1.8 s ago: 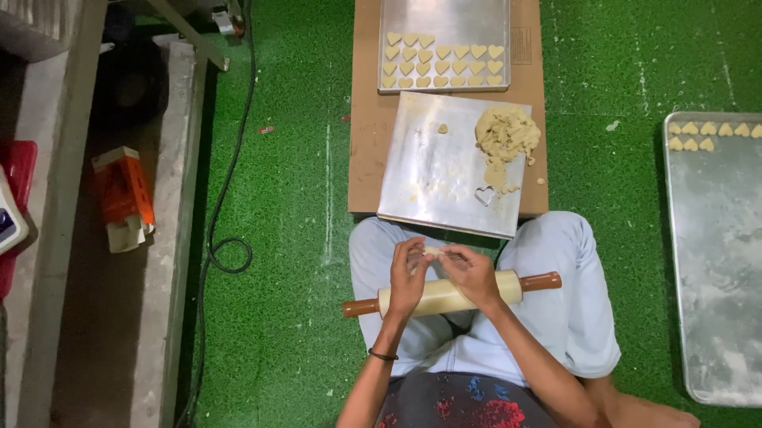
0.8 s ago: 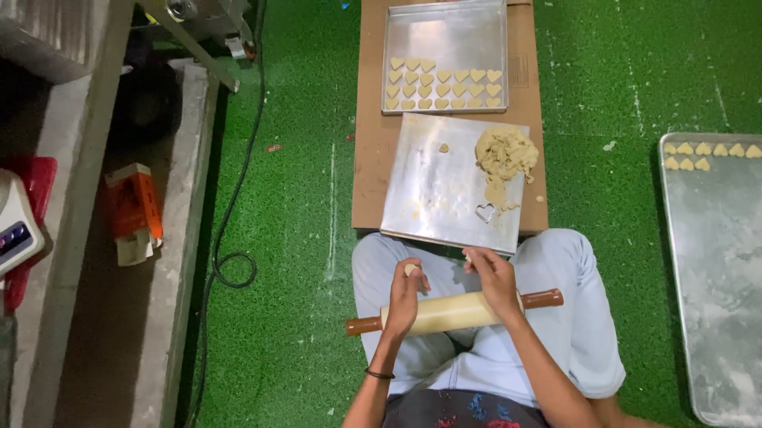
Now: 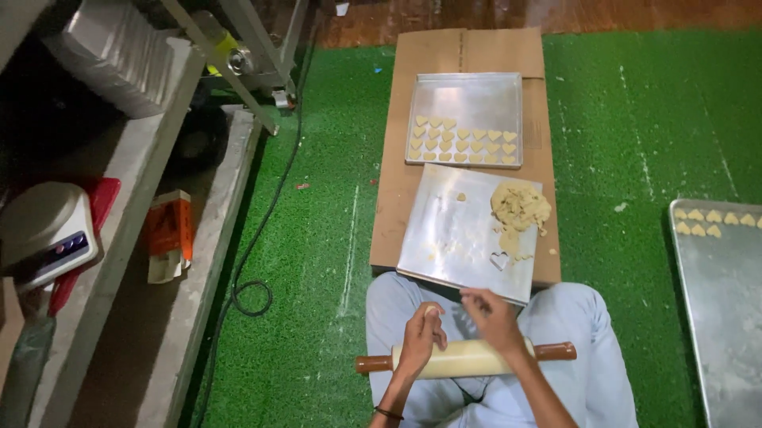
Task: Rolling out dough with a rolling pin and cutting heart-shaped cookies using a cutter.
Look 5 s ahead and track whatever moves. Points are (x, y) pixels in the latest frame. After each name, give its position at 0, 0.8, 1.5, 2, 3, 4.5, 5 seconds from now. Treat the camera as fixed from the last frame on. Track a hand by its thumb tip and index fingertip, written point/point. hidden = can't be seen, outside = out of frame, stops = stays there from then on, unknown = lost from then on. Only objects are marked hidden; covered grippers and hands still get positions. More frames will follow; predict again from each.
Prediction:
small metal cookie cutter: hidden (465, 321) (461, 320) (460, 319) (460, 319) (469, 315) (496, 283)
left hand: (433, 311)/(442, 313) (428, 304)/(436, 312) (437, 310)/(441, 307) (437, 311)/(439, 301) (424, 311)/(432, 334) (425, 312)/(433, 328) (438, 311)/(440, 326)
right hand: (467, 302)/(463, 294) (455, 324)/(450, 314) (455, 324)/(452, 313) (455, 323)/(452, 313) (454, 323)/(451, 313) (460, 315)/(458, 305) (500, 270)/(509, 246)

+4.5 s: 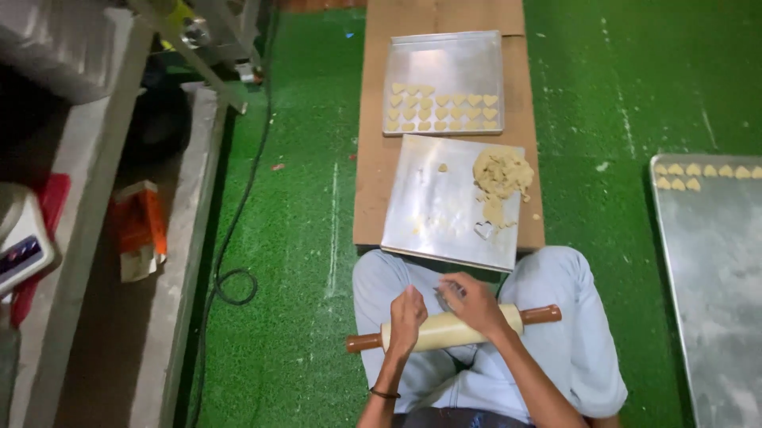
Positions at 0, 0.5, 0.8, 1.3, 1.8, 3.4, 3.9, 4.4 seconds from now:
heart-shaped metal cookie cutter: (483, 229) (483, 229) (486, 238) (501, 218) (497, 210) stops
small metal cookie cutter: (455, 290) (479, 256) (494, 235) (517, 203) (485, 262) hidden hidden hidden
left hand: (411, 291)/(421, 306) (424, 289)/(427, 304) (416, 285)/(427, 283) (417, 290)/(427, 295) (420, 290)/(426, 273) unknown
right hand: (446, 291)/(444, 281) (482, 243)/(490, 218) (478, 237)/(484, 226) (492, 221)/(498, 208) (470, 253)/(470, 245) (404, 311)/(408, 301) (378, 326)/(383, 315) (394, 318)/(398, 299)

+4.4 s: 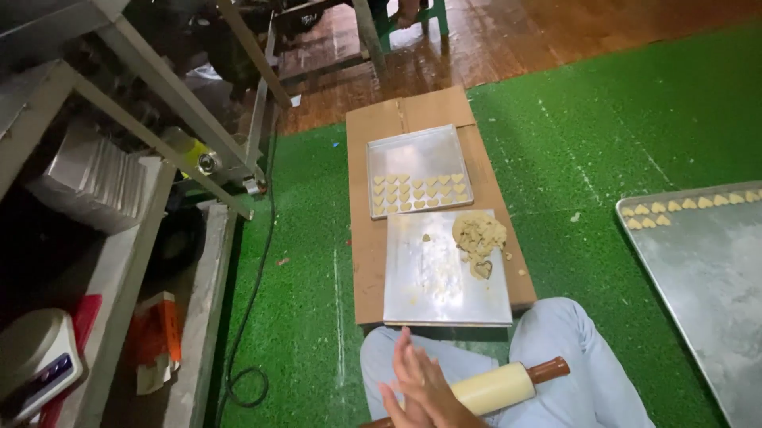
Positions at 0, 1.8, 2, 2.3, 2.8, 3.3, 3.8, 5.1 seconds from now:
small piece of cookie dough: hidden hidden hidden (435, 396) (422, 364) (430, 356) (444, 365) (443, 364)
right hand: (397, 395)/(396, 372) (416, 398)/(405, 350) (410, 403)/(397, 353) (424, 402)/(416, 370) (425, 356)/(417, 348) (435, 369)/(428, 350) (450, 375)/(445, 357) (452, 371)/(450, 360)

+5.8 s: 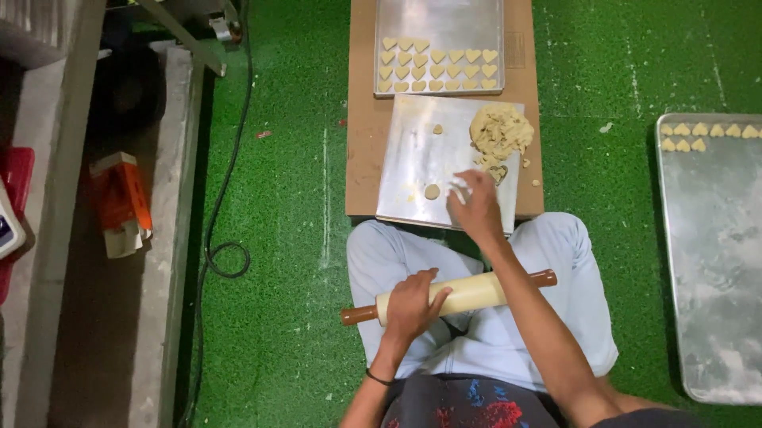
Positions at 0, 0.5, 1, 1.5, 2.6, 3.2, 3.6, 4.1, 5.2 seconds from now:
cream rolling pin with brown handles: (449, 297) (450, 298) (454, 294) (447, 285) (430, 170) (431, 179) (428, 184) (425, 172) (438, 211)
heart-shaped metal cookie cutter: (497, 174) (512, 164) (499, 157) stops
left hand: (449, 289)/(433, 270) (455, 297)/(443, 274) (438, 318)/(423, 281) (434, 306)/(418, 275) (412, 140)/(392, 127) (408, 157)/(395, 142) (407, 167)/(396, 153) (407, 142)/(388, 127) (426, 225)/(407, 198)
right hand: (452, 192)/(455, 177) (503, 168)/(510, 148) (430, 209)/(430, 187) (427, 210)/(431, 186) (441, 140)/(444, 140) (441, 152)/(443, 146) (442, 158)/(442, 149) (439, 136)/(443, 139) (442, 189)/(441, 176)

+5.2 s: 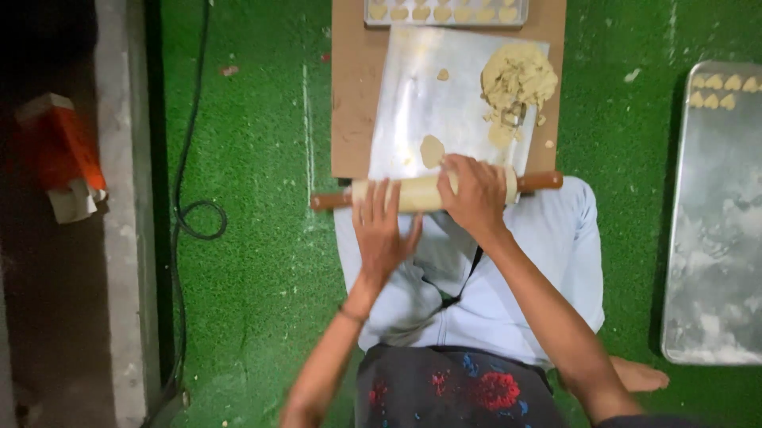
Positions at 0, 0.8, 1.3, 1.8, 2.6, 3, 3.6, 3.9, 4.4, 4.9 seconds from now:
cream rolling pin with brown handles: (436, 191) (439, 244) (441, 235) (444, 160) (437, 153) (441, 138) (434, 129) (440, 148) (445, 205) (443, 216)
heart-shaped metal cookie cutter: (513, 114) (513, 114) (513, 114) (513, 114) (513, 114) (513, 114) (513, 114) (513, 114) (513, 114) (486, 131)
small metal cookie cutter: hidden hidden (477, 157) (464, 127) (453, 129) (460, 94) (453, 74) (457, 121) hidden hidden
left hand: (422, 212)/(400, 181) (427, 259)/(407, 231) (418, 248)/(410, 221) (419, 178)/(404, 138) (419, 145)/(393, 120) (415, 110)/(393, 95) (411, 91)/(386, 77) (414, 145)/(400, 123) (407, 229)/(404, 209) (415, 225)/(407, 191)
right hand: (444, 172)/(444, 156) (436, 163)/(435, 155) (459, 162)/(466, 153) (452, 128)/(458, 126) (448, 128)/(446, 121) (454, 90)/(456, 94) (450, 71)/(454, 77) (453, 120)/(452, 114) (505, 148)/(520, 124) (480, 140)/(494, 121)

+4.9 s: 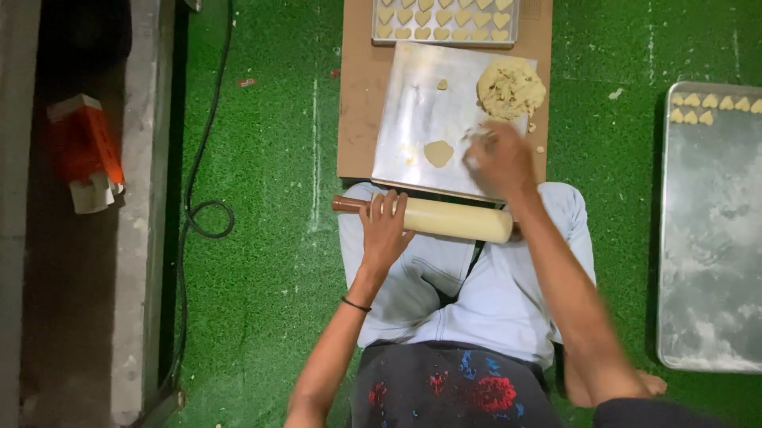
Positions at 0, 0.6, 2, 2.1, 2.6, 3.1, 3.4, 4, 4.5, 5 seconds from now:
cream rolling pin with brown handles: (438, 218) (442, 220) (427, 133) (434, 136) (428, 136) (440, 263) stops
heart-shaped metal cookie cutter: (476, 137) (434, 146) (434, 146) (434, 146) (434, 146) (434, 146) (436, 154) (445, 175) (489, 173) (511, 125)
ring-shaped dough scrap: hidden hidden hidden hidden hidden hidden hidden (449, 158) (477, 157) (477, 157)
left hand: (411, 228)/(404, 194) (412, 232)/(405, 198) (400, 121)/(388, 118) (396, 122)/(386, 120) (395, 121)/(384, 121) (401, 252)/(397, 248) stops
right hand: (470, 143)/(483, 126) (463, 171)/(470, 164) (452, 115)/(455, 115) (451, 113)/(456, 114) (450, 112)/(456, 112) (448, 213)/(451, 199) (431, 166)/(448, 140) (443, 176)/(454, 162) (480, 180)/(496, 160) (492, 146)/(511, 123)

